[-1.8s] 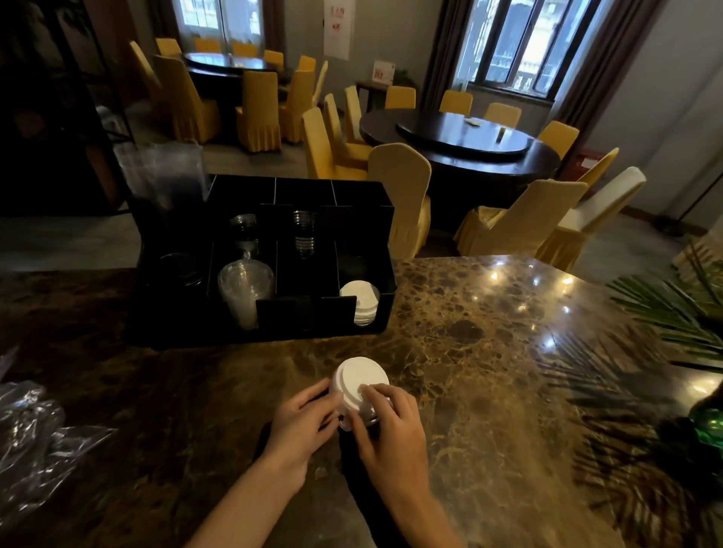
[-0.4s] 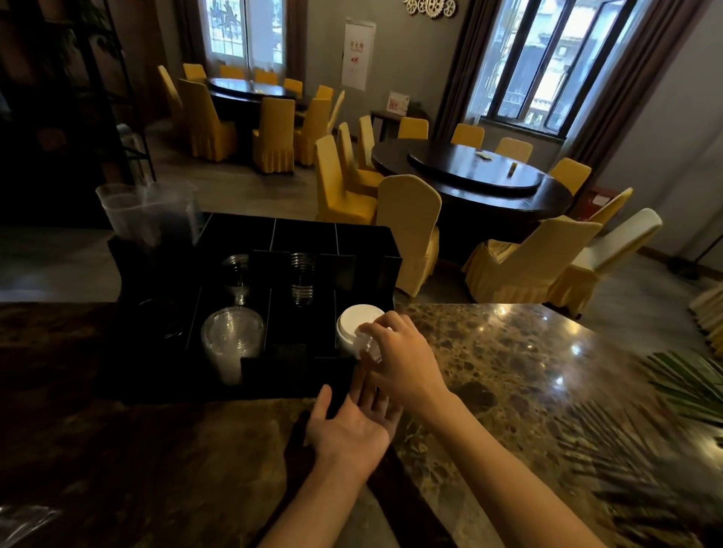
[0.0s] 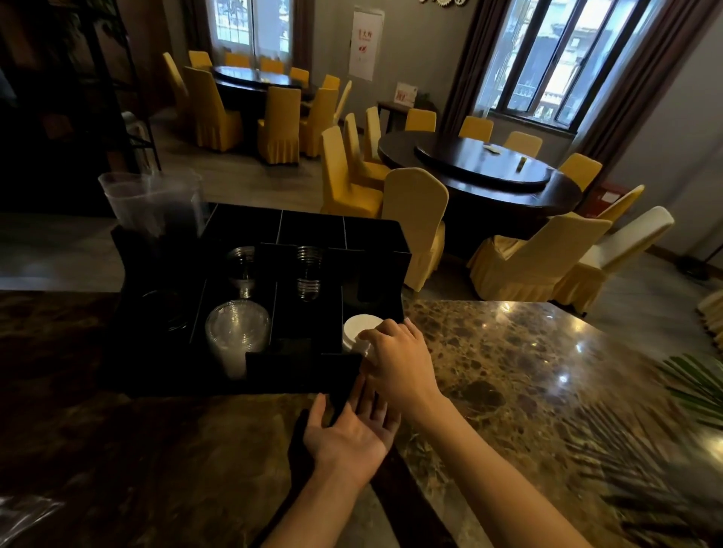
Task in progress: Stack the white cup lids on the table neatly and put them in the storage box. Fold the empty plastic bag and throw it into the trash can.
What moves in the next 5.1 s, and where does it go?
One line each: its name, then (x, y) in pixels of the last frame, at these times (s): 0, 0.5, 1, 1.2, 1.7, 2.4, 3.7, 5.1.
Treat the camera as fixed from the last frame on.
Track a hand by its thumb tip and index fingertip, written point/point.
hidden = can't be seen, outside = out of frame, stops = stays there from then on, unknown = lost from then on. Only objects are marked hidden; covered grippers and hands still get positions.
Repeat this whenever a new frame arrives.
clear plastic bag: (23, 515) (23, 515) (23, 515) (23, 515) (23, 515) (23, 515) (23, 515) outside
left hand: (332, 386)/(371, 377) (327, 390)/(369, 380) (331, 384)/(371, 375) (334, 384)/(374, 376) (334, 387)/(372, 378) (343, 387)/(374, 377) (105, 458)/(113, 371) outside
right hand: (364, 356)/(357, 329) (378, 371)/(361, 336) (374, 362)/(358, 335) (370, 352)/(361, 335) (374, 355)/(358, 336) (375, 360)/(356, 334) (211, 377)/(210, 318) outside

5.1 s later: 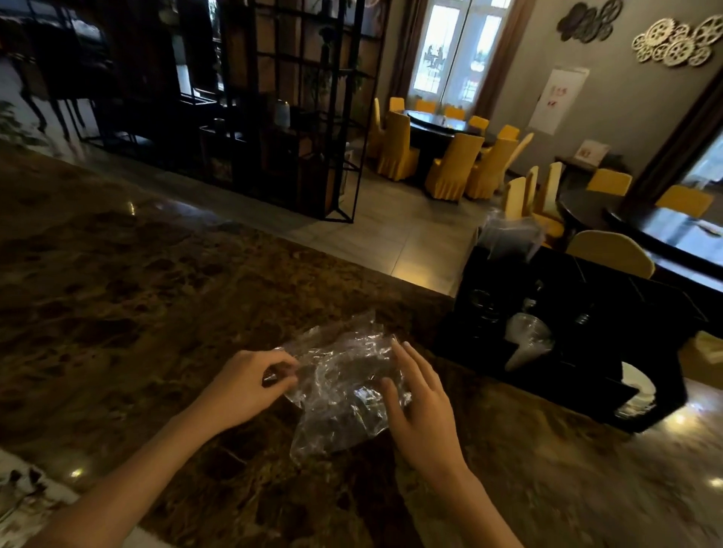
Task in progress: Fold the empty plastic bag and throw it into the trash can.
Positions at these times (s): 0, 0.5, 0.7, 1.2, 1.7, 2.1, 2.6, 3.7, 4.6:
clear plastic bag: (342, 382) (338, 371) (334, 376) (322, 369) (331, 364) (338, 374) (344, 374) (337, 393) (348, 417)
left hand: (296, 381)/(304, 365) (303, 407)/(306, 404) (295, 406)/(299, 410) (292, 410)/(297, 413) (274, 427)/(278, 410) (228, 428)/(231, 409) (244, 417)/(250, 383) (322, 338)/(331, 324) (319, 356)/(329, 351)
right hand: (383, 380)/(394, 338) (381, 418)/(394, 396) (376, 429)/(374, 421) (378, 444)/(377, 441) (392, 433)/(394, 428) (447, 425)/(456, 416) (452, 425)/(446, 423) (400, 295)/(398, 311) (404, 321)/(410, 316)

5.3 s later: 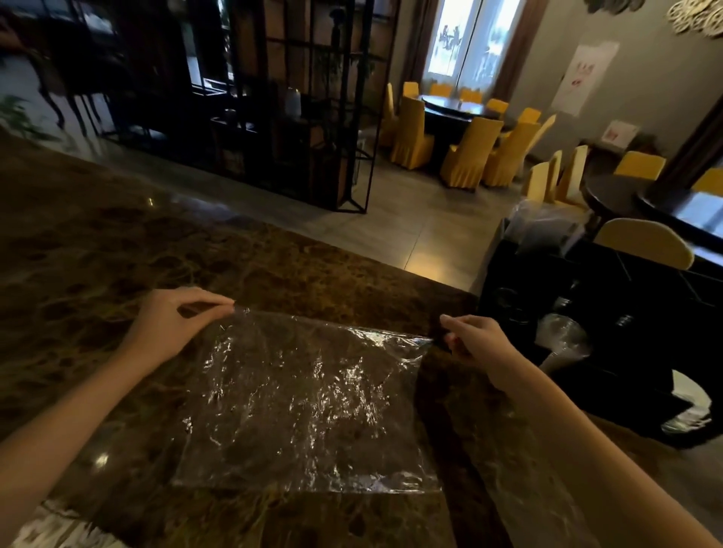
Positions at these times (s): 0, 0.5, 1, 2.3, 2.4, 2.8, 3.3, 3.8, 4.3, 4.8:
clear plastic bag: (311, 404) (312, 402) (310, 412) (317, 421) (317, 421) (308, 419) (296, 416) (322, 419) (357, 403) (362, 405)
left hand: (228, 317)/(232, 305) (258, 305)/(283, 310) (401, 323)/(412, 326) (416, 326)/(413, 332) (412, 326)/(407, 332) (420, 335)/(421, 330) (365, 411)/(350, 370) (328, 403)/(325, 362) (396, 396)/(401, 370) (337, 352)/(332, 330)
right hand: (443, 318)/(441, 329) (436, 368)/(423, 380) (450, 428)/(438, 454) (453, 491)/(444, 511) (457, 499)/(450, 522) (462, 489)/(466, 515) (373, 406)/(373, 374) (395, 426)/(390, 394) (376, 507)/(374, 483) (412, 449)/(414, 421)

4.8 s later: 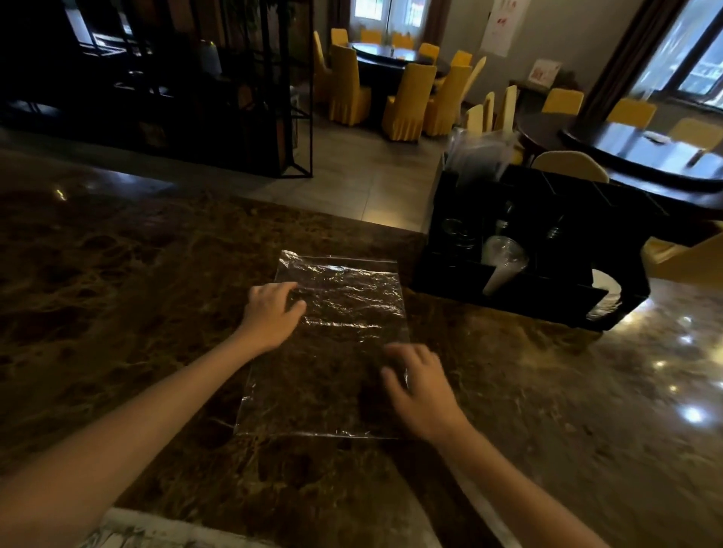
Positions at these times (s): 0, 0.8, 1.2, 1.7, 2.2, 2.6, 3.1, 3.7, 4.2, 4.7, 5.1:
clear plastic bag: (333, 345) (337, 345) (338, 336) (339, 366) (342, 378) (339, 372) stops
left hand: (301, 302)/(293, 283) (279, 295)/(281, 292) (272, 289)/(276, 279) (260, 341)/(267, 321) (257, 367)/(280, 359) (337, 348)/(333, 315) (334, 355)/(320, 319) (338, 359)/(322, 323) (341, 328)/(329, 324) (340, 345)/(325, 319) (321, 347)/(293, 320)
right hand: (383, 370)/(382, 348) (401, 300)/(398, 300) (409, 298)/(406, 296) (415, 336)/(410, 326) (422, 344)/(410, 336) (340, 344)/(335, 317) (340, 350)/(344, 318) (363, 347)/(369, 317) (346, 333)/(366, 313) (350, 342)/(369, 315) (363, 344)/(383, 317)

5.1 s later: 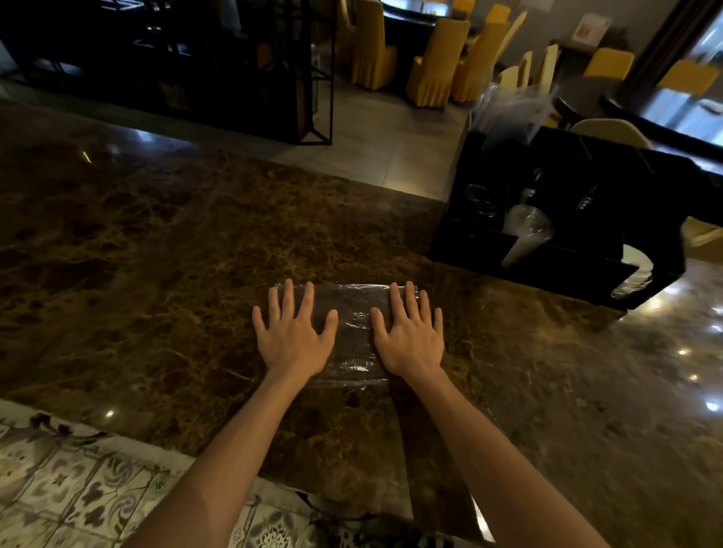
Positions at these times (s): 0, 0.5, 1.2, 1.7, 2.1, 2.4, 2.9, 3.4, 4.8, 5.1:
clear plastic bag: (350, 334) (350, 333) (343, 354) (324, 363) (328, 342) (332, 327) (350, 328) (349, 368) (346, 379) (354, 379)
left hand: (333, 309)/(306, 281) (318, 312)/(290, 285) (349, 297)/(345, 283) (323, 312)/(324, 302) (306, 300)/(312, 287) (295, 293)/(303, 285) (295, 311)/(302, 297) (287, 318)/(302, 334) (346, 364)/(345, 326) (351, 356)/(347, 310)
right hand: (376, 309)/(397, 284) (406, 310)/(420, 289) (400, 383)/(397, 378) (405, 369)/(423, 348) (385, 352)/(421, 327) (380, 339)/(383, 332) (407, 326)/(401, 317) (426, 344)/(400, 347) (367, 359)/(379, 323) (402, 397)/(419, 364)

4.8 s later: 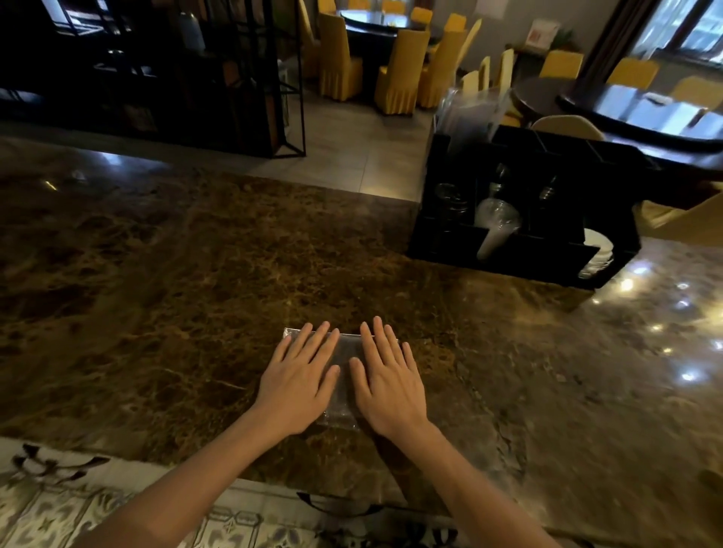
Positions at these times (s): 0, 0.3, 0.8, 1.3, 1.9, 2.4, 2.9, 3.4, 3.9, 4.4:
clear plastic bag: (339, 379) (346, 378) (337, 399) (329, 427) (425, 464) outside outside outside outside outside
left hand: (338, 364)/(334, 328) (342, 355)/(334, 312) (351, 346)/(334, 339) (343, 407)/(329, 376) (405, 451)/(408, 424) outside outside outside outside outside
right hand: (357, 356)/(366, 321) (393, 388)/(407, 356) (383, 436)/(398, 402) (388, 428)/(399, 395) (465, 503)/(451, 508) outside outside outside outside outside

